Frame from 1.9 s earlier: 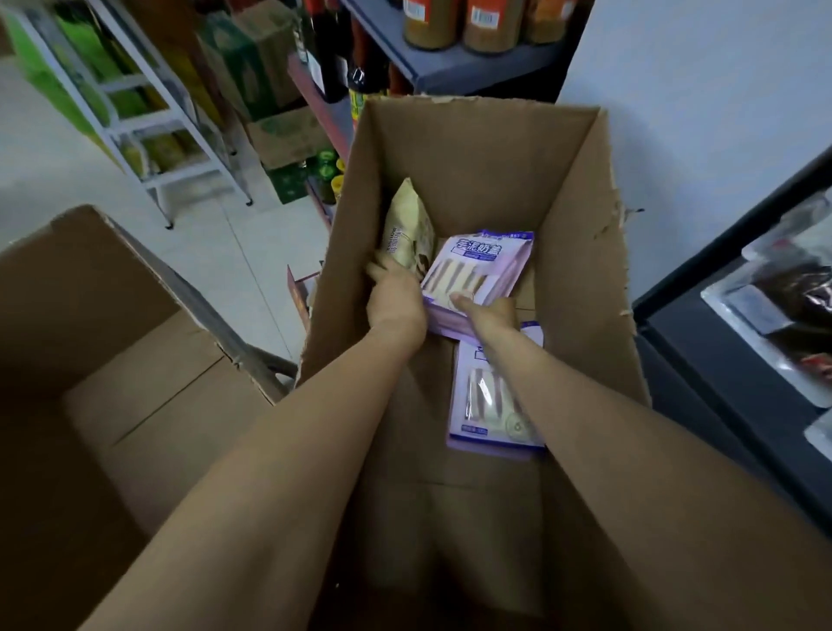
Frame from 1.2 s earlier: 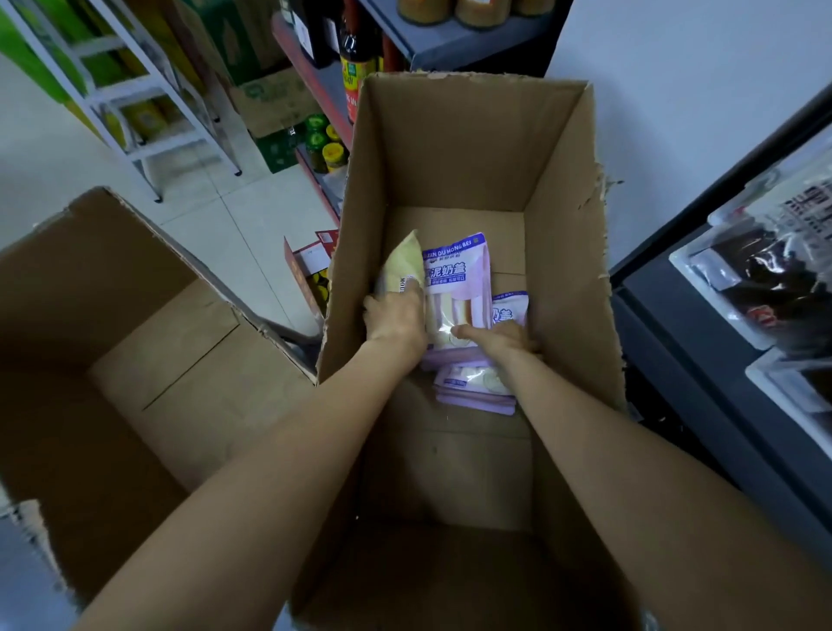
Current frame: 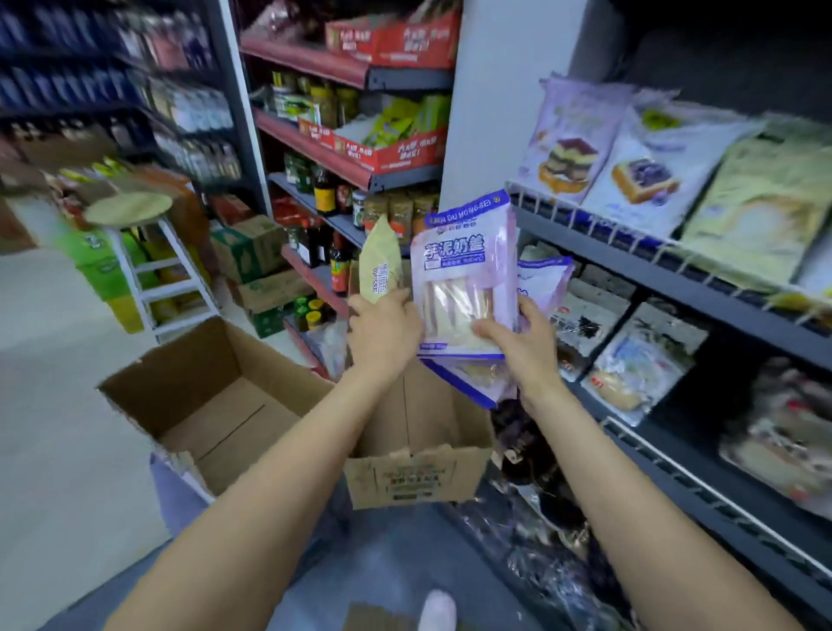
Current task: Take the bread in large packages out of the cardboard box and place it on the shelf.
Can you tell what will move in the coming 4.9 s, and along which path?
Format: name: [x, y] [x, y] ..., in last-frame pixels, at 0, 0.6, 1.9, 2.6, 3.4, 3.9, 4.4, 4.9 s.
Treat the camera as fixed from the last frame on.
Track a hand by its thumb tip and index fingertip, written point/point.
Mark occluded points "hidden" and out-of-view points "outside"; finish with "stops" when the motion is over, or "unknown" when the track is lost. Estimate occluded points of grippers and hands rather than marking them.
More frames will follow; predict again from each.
pale yellow mousse bread pack: [381, 267] hidden hidden hidden outside hidden hidden hidden
purple taro sandwich pack: [463, 280] outside hidden hidden hidden hidden outside outside
purple taro sandwich pack: [517, 325] outside hidden hidden hidden hidden hidden hidden

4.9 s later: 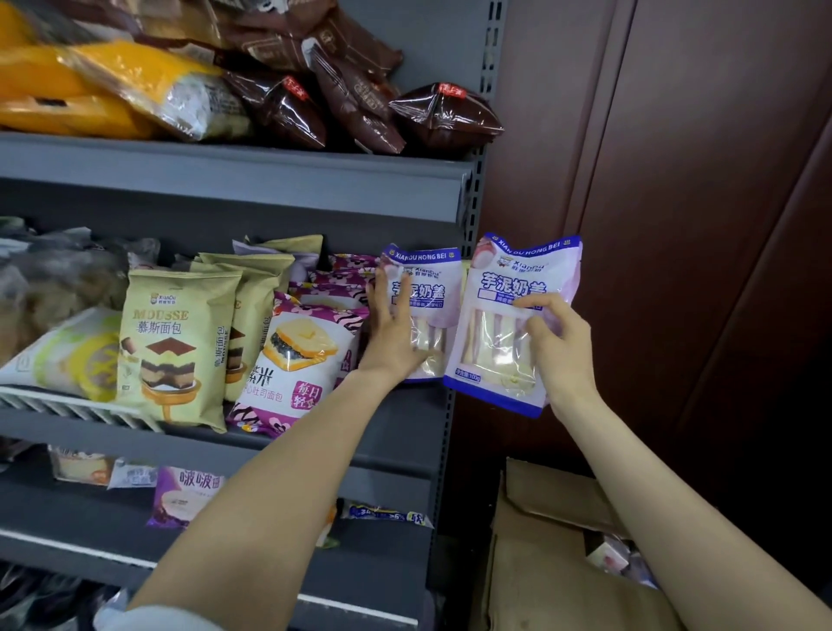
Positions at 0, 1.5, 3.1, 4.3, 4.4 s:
purple taro sandwich pack: [424, 312] [392, 256] stops
purple taro sandwich pack: [514, 323] [422, 320] [412, 324] stops
white and purple rice bread pack: [295, 367] [295, 367] [301, 367] [318, 343] [309, 340]
left hand: [436, 350]/[404, 273] [409, 348]/[420, 262] [273, 404]/[291, 308] [323, 275]/[324, 282] [325, 262]/[325, 269]
right hand: [526, 322]/[515, 305] [421, 332]/[470, 304] [288, 411]/[309, 311] unknown

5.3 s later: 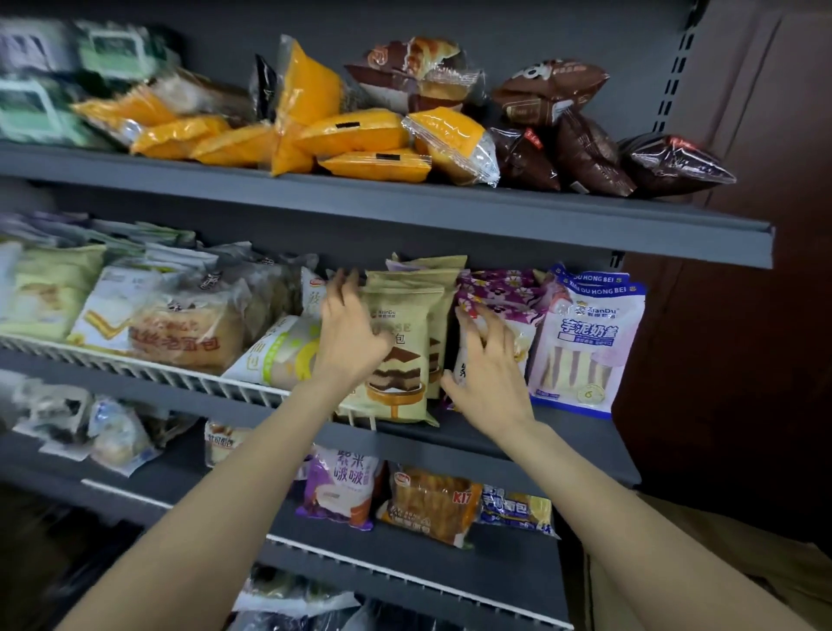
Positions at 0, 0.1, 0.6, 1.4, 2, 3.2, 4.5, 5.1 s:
pale yellow mousse bread pack: [394, 354] [389, 354] [398, 344] [408, 346] [405, 350] [434, 354] stops
white and green pineapple bread pack: [279, 354] [279, 354] [279, 354] [279, 354] [279, 354] [306, 318] [315, 326] [305, 316]
left hand: [385, 329]/[351, 272] [377, 357]/[332, 289] [381, 377]/[347, 292] [371, 239]/[386, 247] [358, 258]/[373, 263] [296, 376]/[308, 321] [325, 280]/[331, 281] [321, 270]/[330, 271]
right hand: [441, 367]/[459, 303] [416, 362]/[437, 305] [382, 378]/[436, 302] [383, 378]/[398, 288] [384, 370]/[390, 276] [367, 384]/[356, 318] [322, 343]/[324, 287] [317, 347]/[324, 272]

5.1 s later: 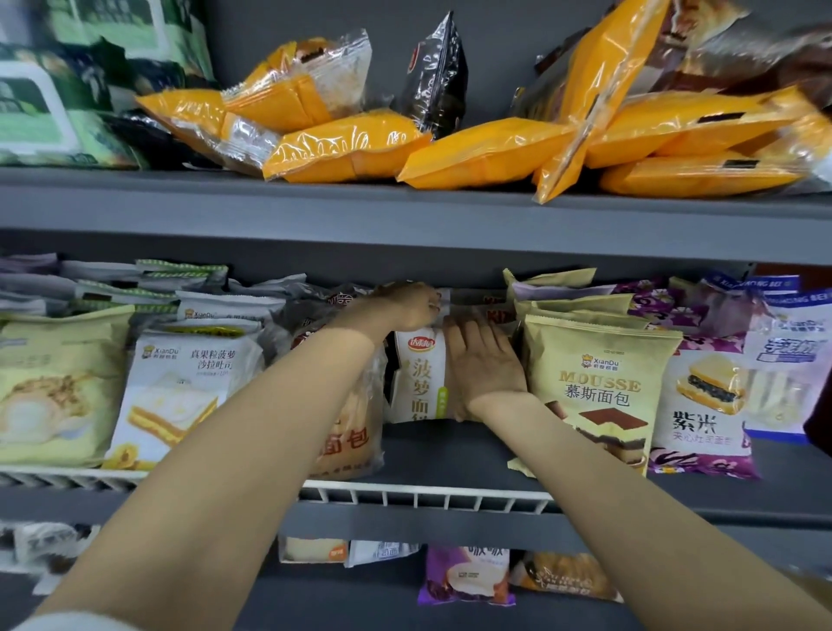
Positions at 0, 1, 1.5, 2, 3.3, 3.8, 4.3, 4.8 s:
white and green pineapple bread pack: [439, 371] [461, 371] stops
clear pack of brown pull-apart bread: [341, 423] [307, 412] [321, 398] [324, 400] [382, 399] stops
white salad toast pack: [175, 401] [175, 401] [175, 401] [175, 401] [188, 379] [200, 376] [204, 373] [199, 367]
left hand: [439, 307]/[438, 304] [287, 466]/[266, 350] [289, 440]/[294, 325] [270, 315]/[264, 328] [185, 308]/[185, 271] [197, 293]/[223, 288] [205, 283]/[217, 292] [37, 403]/[48, 305]
right hand: [457, 407]/[450, 310] [304, 466]/[350, 369] [313, 456]/[345, 350] [316, 453]/[345, 360] [213, 366]/[239, 344] [208, 372]/[216, 285] [209, 392]/[229, 291] [22, 427]/[55, 320]

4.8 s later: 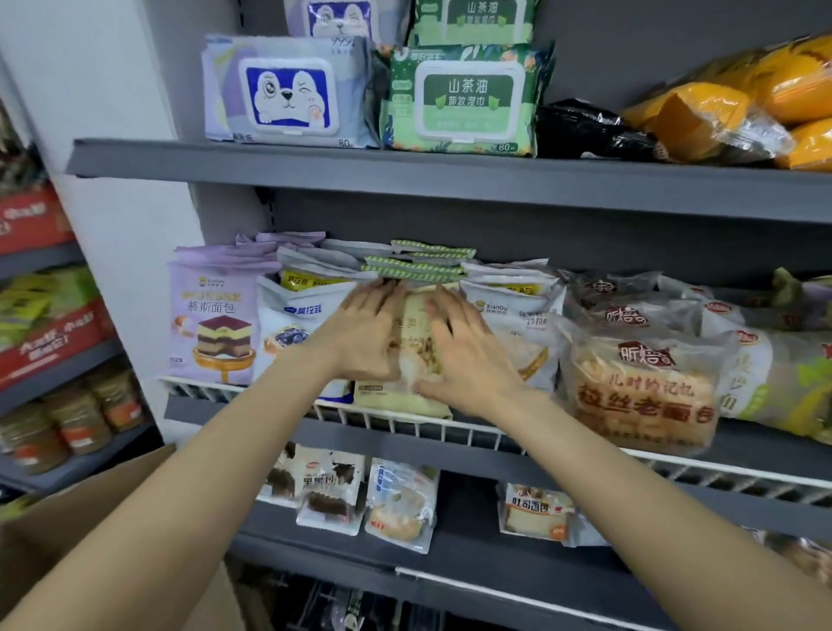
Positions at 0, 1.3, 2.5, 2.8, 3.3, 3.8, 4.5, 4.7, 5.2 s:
yellow walnut bread pack: [410, 354] [408, 332] [398, 339] [417, 330] stops
white and blue blueberry bread pack: [299, 332] [299, 332] [299, 332] [307, 339] [321, 327] [314, 322] stops
left hand: [405, 360]/[404, 275] [410, 261]/[404, 257] [341, 260]/[352, 252] [302, 367]/[290, 270] [301, 366]/[308, 273] [253, 382]/[261, 275] [265, 356]/[267, 268] [257, 356]/[258, 269] [248, 363]/[253, 273]
right hand: [405, 379]/[425, 289] [409, 326]/[437, 250] [372, 337]/[392, 265] [318, 351]/[334, 270] [334, 386]/[370, 301] [302, 366]/[317, 272] [369, 361]/[357, 285] [306, 362]/[308, 280] [306, 338]/[318, 276]

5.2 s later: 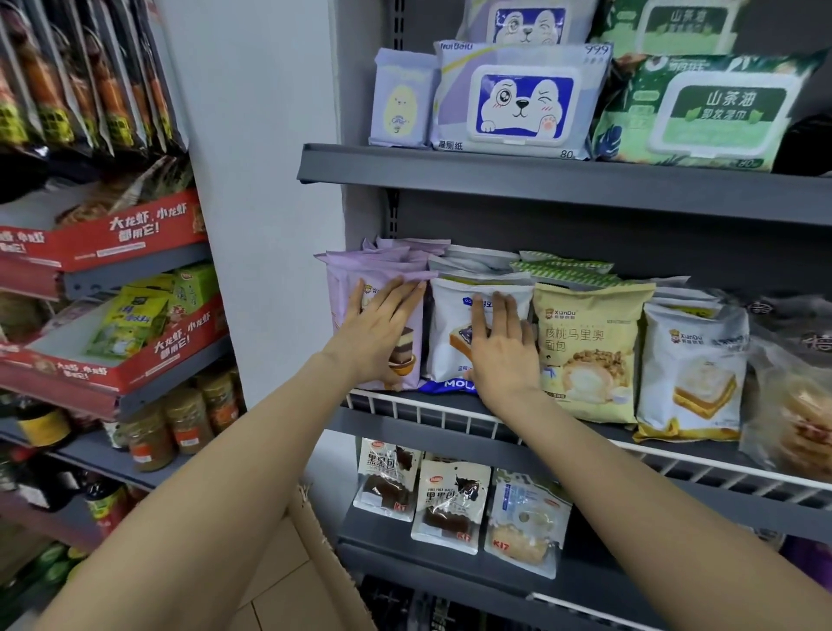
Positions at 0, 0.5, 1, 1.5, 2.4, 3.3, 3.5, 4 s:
left hand: [406, 375]/[417, 283] [406, 345]/[351, 314] [372, 351]/[384, 323] [379, 365]/[358, 263] [390, 247]/[397, 240] [391, 426]/[386, 433] [405, 507]/[398, 501] [397, 514]/[387, 454]
right hand: [465, 351]/[484, 289] [390, 335]/[397, 262] [372, 330]/[388, 266] [370, 336]/[399, 262] [378, 333]/[409, 254] [426, 440]/[421, 434] [443, 523]/[436, 504] [463, 540]/[444, 476]

